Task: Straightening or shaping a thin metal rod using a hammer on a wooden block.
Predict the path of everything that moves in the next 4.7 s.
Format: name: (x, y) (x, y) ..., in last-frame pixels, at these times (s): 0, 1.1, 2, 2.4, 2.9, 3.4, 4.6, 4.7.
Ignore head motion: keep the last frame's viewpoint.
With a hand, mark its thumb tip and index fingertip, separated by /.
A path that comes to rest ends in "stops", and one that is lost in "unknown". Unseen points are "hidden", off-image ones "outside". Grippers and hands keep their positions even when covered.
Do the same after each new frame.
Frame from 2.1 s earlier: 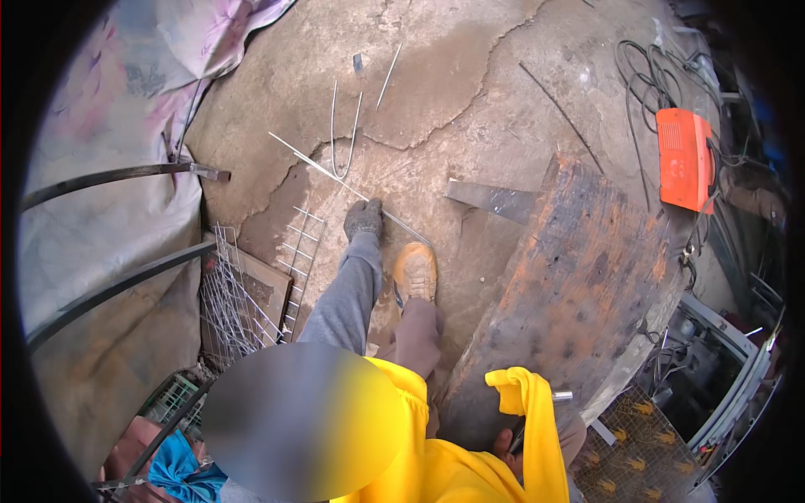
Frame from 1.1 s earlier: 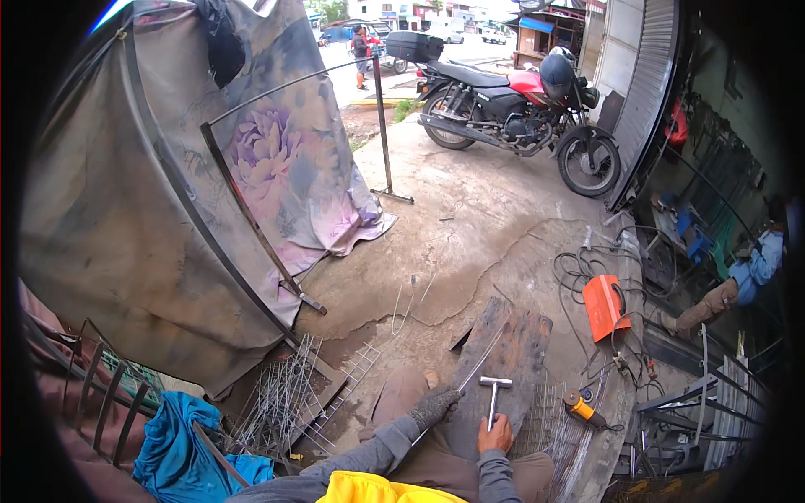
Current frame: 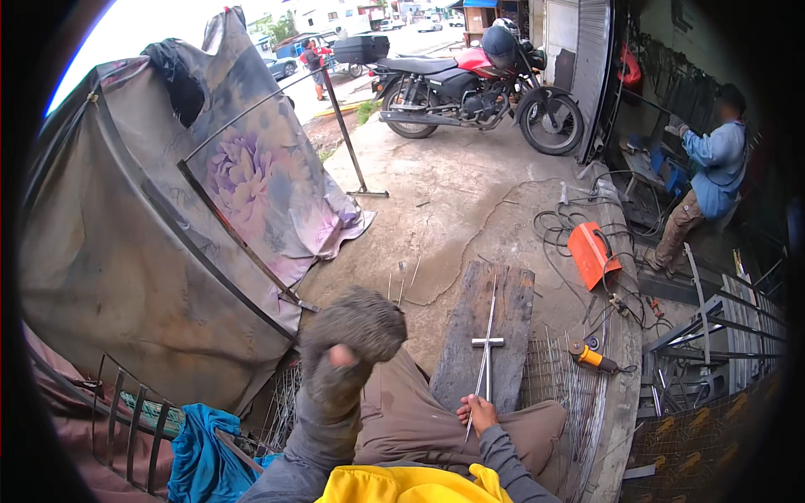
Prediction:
thin metal rod: (484, 358) (480, 358) (478, 360) (480, 360) (481, 359) (476, 358) (466, 356) (474, 350)
thin metal rod: (487, 356) (481, 355) (479, 357) (481, 357) (482, 356) (477, 356) (467, 358) (473, 353)
left hand: (394, 340)/(416, 329) (298, 344)/(343, 320) (258, 340)/(307, 314) (240, 351)/(284, 320) (227, 360)/(268, 326) (249, 360)/(295, 323) (456, 383)/(462, 384) (468, 376)/(472, 376)
right hand: (471, 395)/(462, 401) (469, 396)/(460, 402) (468, 395)/(458, 402) (469, 395)/(459, 402) (469, 396)/(459, 402) (466, 395)/(456, 400) (448, 399)/(449, 409) (464, 398)/(456, 413)

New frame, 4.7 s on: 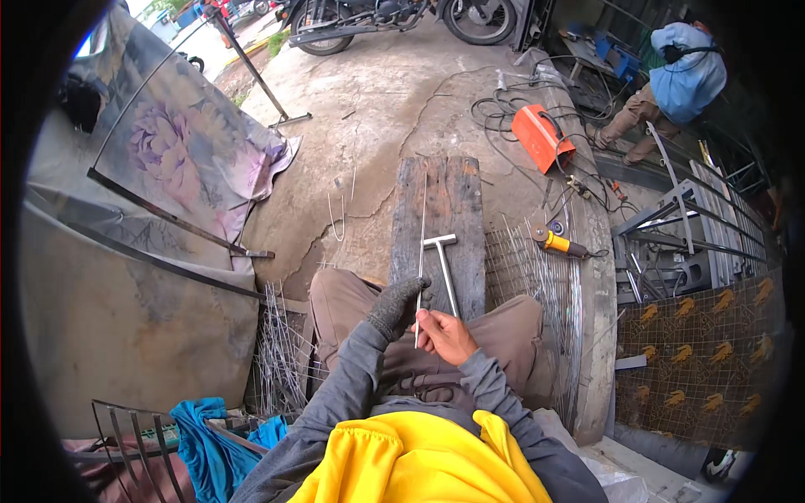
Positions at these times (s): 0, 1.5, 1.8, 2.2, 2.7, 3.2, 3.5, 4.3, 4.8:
thin metal rod: (421, 258) (400, 245) (407, 238) (406, 246) (399, 257) (401, 260) (392, 251) (427, 281) (431, 265)
thin metal rod: (421, 262) (445, 238) (458, 255) (473, 288) (468, 227) (448, 205) (444, 202) (449, 197) (449, 197)
left hand: (422, 288)/(428, 286) (384, 269)/(403, 259) (400, 275)/(410, 271) (399, 285)/(403, 289) (402, 303)/(409, 297) (404, 311)/(411, 305) (402, 313)/(408, 306) (430, 313)/(446, 304) (431, 281)/(454, 268)
right hand: (421, 315)/(419, 333) (459, 261)/(443, 258) (457, 293)/(445, 291) (451, 325)/(452, 327) (474, 277)/(478, 271) (492, 248)/(490, 240) (493, 237)/(493, 231) (454, 321)/(462, 306) (467, 318)/(467, 305)

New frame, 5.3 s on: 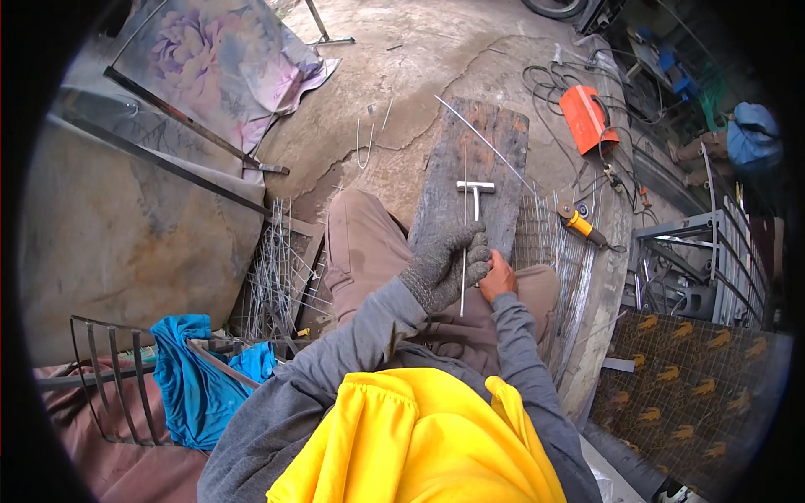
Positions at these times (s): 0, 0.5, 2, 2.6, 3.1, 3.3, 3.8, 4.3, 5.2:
steel T-shaped hammer: (477, 210) (496, 222) (471, 187) (464, 177) (449, 173) (457, 175) (463, 166) (448, 176) (487, 205)
thin metal rod: (465, 224) (403, 177) (425, 198) stops
left hand: (468, 234)/(484, 228) (365, 202)/(368, 200) (372, 199)/(367, 202) (377, 200)/(369, 202) (376, 198)/(369, 200) (376, 199)/(370, 201) (376, 196)/(367, 201) (377, 197)/(370, 199) (403, 221)/(417, 226)
right hand: (476, 266)/(487, 258) (498, 253)/(509, 247) (504, 263)/(507, 268) (505, 235)/(499, 252) (492, 234)/(490, 252) (499, 238)/(495, 257) (503, 233)/(498, 250) (487, 232)/(490, 252) (494, 257)/(493, 275)

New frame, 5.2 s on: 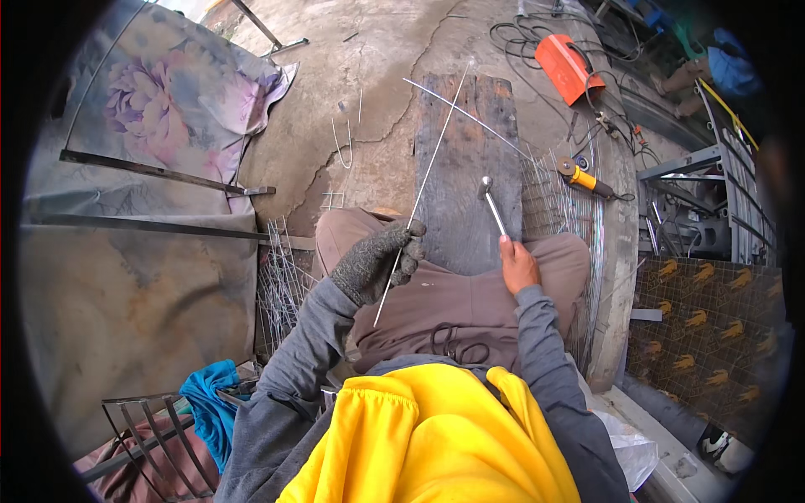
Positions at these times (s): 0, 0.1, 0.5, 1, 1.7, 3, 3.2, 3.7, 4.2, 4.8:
steel T-shaped hammer: (494, 211) (494, 210) (492, 202) (504, 231) (495, 209) (519, 174) (501, 183) (501, 181) (495, 182) (529, 171)
thin metal rod: (419, 195) (431, 212) (480, 214) (483, 200) (465, 220) (415, 186) (414, 187) (412, 187) (405, 187) (427, 220)
left hand: (402, 230)/(419, 231) (423, 234)/(442, 232) (467, 205)/(496, 195) (465, 191)/(494, 181) (458, 232)/(476, 226) (355, 205)/(361, 203) (356, 205)/(361, 204) (356, 204)/(361, 203) (353, 203)/(359, 202) (417, 248)/(427, 245)
right hand: (505, 239)/(507, 256) (505, 238)/(507, 254) (505, 238)/(507, 254) (505, 238)/(505, 256) (505, 238)/(504, 255) (519, 211)/(517, 225) (508, 211)/(512, 228) (506, 210)/(511, 230) (504, 212)/(509, 232) (529, 212)/(522, 227)

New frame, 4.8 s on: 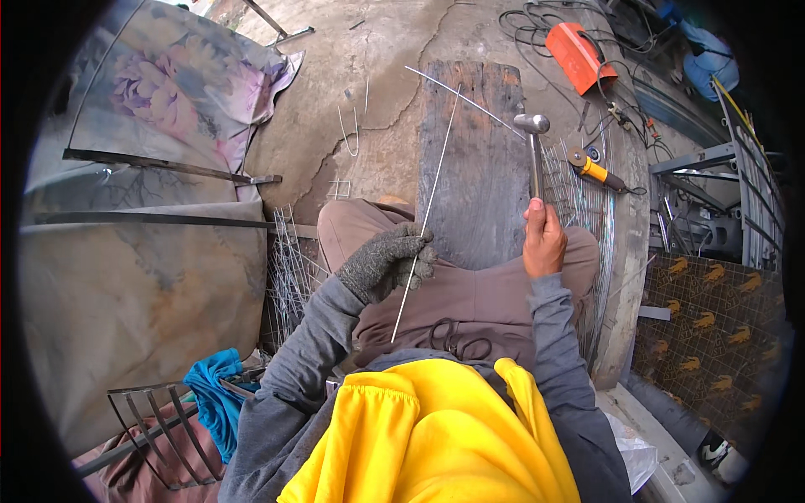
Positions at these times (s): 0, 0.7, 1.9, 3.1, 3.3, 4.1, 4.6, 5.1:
steel T-shaped hammer: (536, 161) (512, 208) (509, 202) (515, 191) (522, 208) stops
thin metal rod: (428, 211) (488, 189) (413, 181) (407, 177) (399, 146) (476, 191) (470, 196) (412, 177)
left hand: (417, 240)/(428, 237) (467, 179)/(490, 172) (355, 195)/(362, 194) (347, 196)/(353, 196) (363, 192)/(370, 190) (459, 184)/(480, 179) (461, 185)/(480, 183) (346, 192)/(351, 187)
right hand: (535, 204)/(528, 219) (517, 232)/(521, 250) (518, 234)/(520, 250) (526, 227)/(526, 245) (528, 238)/(531, 257) stops

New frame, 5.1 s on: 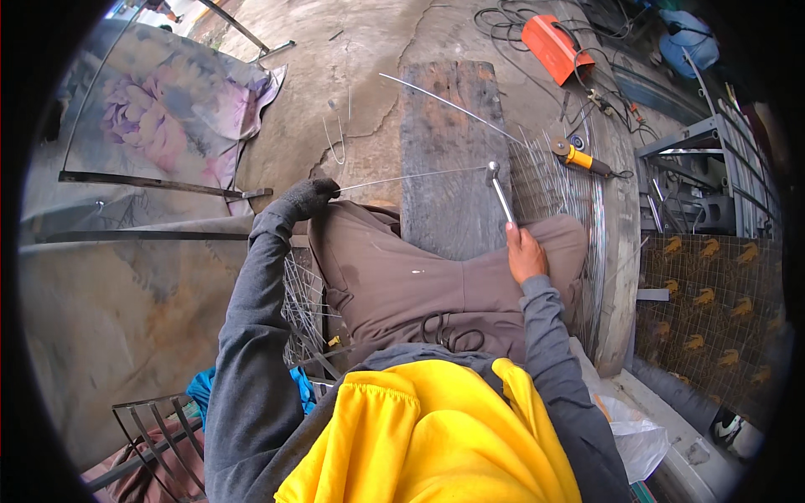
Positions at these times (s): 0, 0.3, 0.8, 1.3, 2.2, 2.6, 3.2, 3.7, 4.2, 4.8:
steel T-shaped hammer: (501, 196) (508, 193) (506, 192) (500, 176) (490, 182) (484, 175) (487, 175) (497, 195) stops
thin metal rod: (394, 179) (392, 182) (394, 183) (398, 183) (395, 184) (393, 183) (397, 183) (393, 173) (436, 190) (442, 161)
left hand: (330, 198)/(335, 193) (331, 201)/(338, 199) (335, 202)/(341, 199) (337, 203)/(341, 199) (338, 203)/(342, 198) (337, 204)/(342, 199) (341, 203)/(344, 198) (383, 198)/(393, 196) (425, 188)/(442, 179) (422, 157)/(442, 148)
right hand: (511, 226)/(514, 242) (516, 223)/(513, 241) (515, 222)/(513, 239) (507, 210)/(511, 227) (501, 213)/(507, 230) (497, 207)/(503, 223) (495, 205)/(501, 222) (508, 225)/(515, 241) stops

